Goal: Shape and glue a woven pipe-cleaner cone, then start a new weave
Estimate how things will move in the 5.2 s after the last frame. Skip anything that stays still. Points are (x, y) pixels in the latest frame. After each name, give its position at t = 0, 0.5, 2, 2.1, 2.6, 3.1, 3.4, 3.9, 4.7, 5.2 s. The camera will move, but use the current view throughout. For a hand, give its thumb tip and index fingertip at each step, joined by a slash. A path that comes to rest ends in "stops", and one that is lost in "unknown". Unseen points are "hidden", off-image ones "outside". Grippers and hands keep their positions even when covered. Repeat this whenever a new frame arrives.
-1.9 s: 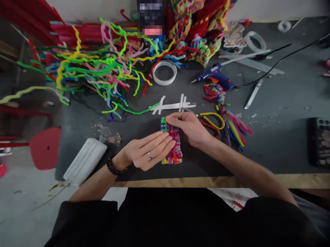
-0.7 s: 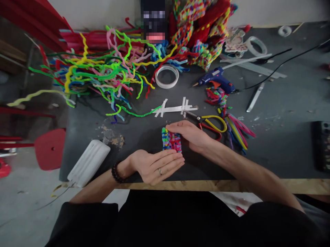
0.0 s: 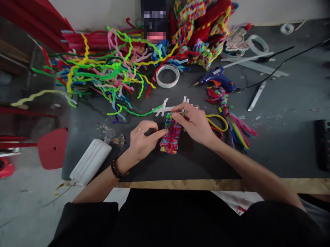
multicolored woven pipe-cleaner mat: (172, 134) (160, 124) (167, 129) (168, 128) (167, 124) (165, 124) (165, 125) (163, 125) (164, 127) (163, 129)
left hand: (158, 132)/(167, 132) (150, 131)/(155, 128) (166, 141)/(162, 136) (168, 140)/(163, 138) (167, 135)/(162, 122) (165, 133)/(161, 122) (166, 133)/(161, 121) (161, 131)/(155, 125) (165, 133)/(160, 123) (163, 132)/(162, 124)
right hand: (172, 114)/(173, 114) (171, 127)/(169, 109) (170, 140)/(170, 135) (171, 137)/(174, 136) (169, 133)/(172, 119) (168, 130)/(169, 120) (167, 131)/(168, 122) (168, 131)/(171, 119) (171, 130)/(169, 122) (167, 133)/(165, 124)

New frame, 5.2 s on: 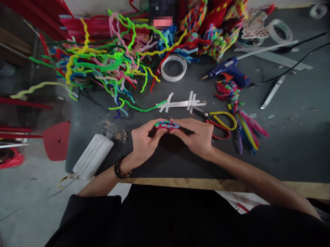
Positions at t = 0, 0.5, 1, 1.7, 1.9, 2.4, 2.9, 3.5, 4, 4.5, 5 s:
multicolored woven pipe-cleaner mat: (167, 126) (169, 128) (170, 128) (168, 123) (168, 124) (171, 125) (167, 130) (168, 125) (175, 127) stops
left hand: (167, 129)/(166, 121) (166, 131)/(169, 126) (169, 133)/(171, 124) (167, 131)/(157, 113) (163, 132)/(159, 116) (165, 128)/(166, 123) (162, 132)/(173, 130) (166, 130)/(164, 123) (172, 135)/(168, 121) (167, 134)/(172, 126) (167, 132)/(170, 129)
right hand: (171, 130)/(170, 121) (173, 133)/(175, 120) (175, 130)/(177, 124) (169, 131)/(171, 123) (168, 133)/(169, 127) (172, 130)/(171, 114) (169, 137)/(169, 128) (174, 130)/(175, 117) (180, 123)/(179, 121) (179, 125)/(179, 120) (177, 126)/(178, 123)

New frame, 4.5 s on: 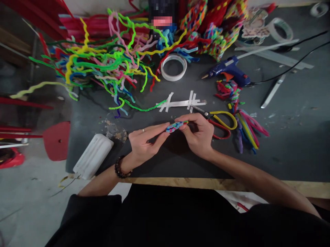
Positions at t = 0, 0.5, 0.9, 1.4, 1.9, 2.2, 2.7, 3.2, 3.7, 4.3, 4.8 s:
multicolored woven pipe-cleaner mat: (176, 127) (175, 128) (174, 130) (169, 119) (170, 118) (169, 119) (169, 124) (167, 128) (166, 126) (168, 130) (167, 130)
left hand: (167, 133)/(172, 126) (167, 132)/(170, 128) (164, 133)/(168, 130) (167, 126)/(165, 125) (164, 125)/(167, 117) (167, 130)/(163, 111) (170, 135)/(164, 118) (167, 128)/(164, 122) (172, 145)/(160, 123) (175, 146)/(167, 111) (174, 149)/(167, 111)
right hand: (179, 124)/(179, 120) (177, 126)/(178, 123) (176, 129)/(178, 124) (170, 132)/(176, 110) (175, 124)/(178, 107) (171, 130)/(177, 108) (176, 129)/(176, 114) (177, 124)/(177, 122) (173, 130)/(175, 118) (177, 125)/(179, 119) (175, 124)/(177, 119)

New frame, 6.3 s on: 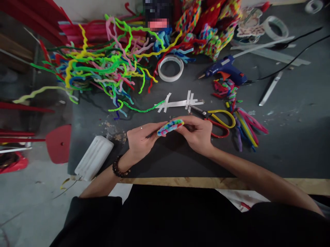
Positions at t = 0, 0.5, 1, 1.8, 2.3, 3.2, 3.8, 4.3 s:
multicolored woven pipe-cleaner mat: (170, 128) (173, 119) (170, 120) (169, 121) (169, 121) (166, 121) (170, 118) (166, 124)
left hand: (166, 132)/(167, 124) (166, 129)/(163, 123) (164, 127)/(161, 125) (161, 125)/(157, 122) (161, 126)/(158, 121) (169, 136)/(157, 105) (167, 131)/(161, 108) (171, 135)/(168, 120)
right hand: (174, 128)/(173, 121) (175, 124)/(175, 120) (172, 126)/(172, 123) (171, 127)/(171, 126) (171, 127)/(171, 124) (171, 127)/(171, 129) (174, 128)/(174, 122) (170, 130)/(168, 113)

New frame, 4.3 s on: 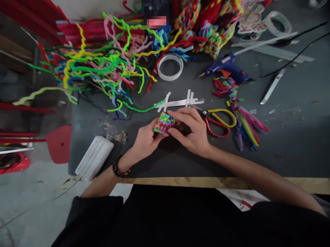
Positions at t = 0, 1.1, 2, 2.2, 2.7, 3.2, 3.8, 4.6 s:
multicolored woven pipe-cleaner mat: (166, 124) (171, 129) (171, 131) (171, 131) (170, 129) (171, 128) (171, 128) (174, 126)
left hand: (171, 135)/(167, 120) (168, 138)/(173, 126) (168, 138)/(171, 135) (169, 138)/(172, 134) (169, 137)/(172, 132) (170, 136)/(174, 132) (166, 135)/(168, 133) (166, 132)/(171, 129)
right hand: (170, 129)/(167, 113) (171, 136)/(169, 120) (171, 138)/(168, 127) (176, 133)/(170, 126) (173, 131)/(171, 124) (176, 127)/(175, 125) (180, 128)/(179, 124) (185, 124)/(183, 121)

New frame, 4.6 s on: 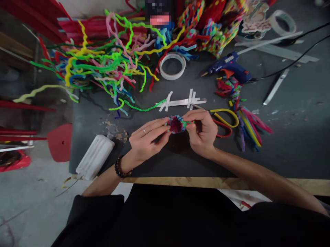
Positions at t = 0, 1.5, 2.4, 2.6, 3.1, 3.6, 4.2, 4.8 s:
multicolored woven pipe-cleaner mat: (176, 125) (171, 127) (172, 135) (173, 137) (174, 132) (176, 135) (175, 140) (166, 122)
left hand: (168, 131)/(173, 129) (171, 134)/(170, 122) (166, 143)/(175, 140) (165, 143)/(174, 139) (173, 137)/(170, 120) (172, 139)/(173, 125) (171, 144)/(175, 132) (168, 130)/(164, 117)
right hand: (187, 124)/(186, 120) (176, 133)/(176, 127) (176, 138)/(175, 140) (174, 144)/(173, 138) (174, 137)/(174, 124) (177, 137)/(176, 127) (176, 143)/(175, 130) (169, 135)/(170, 117)

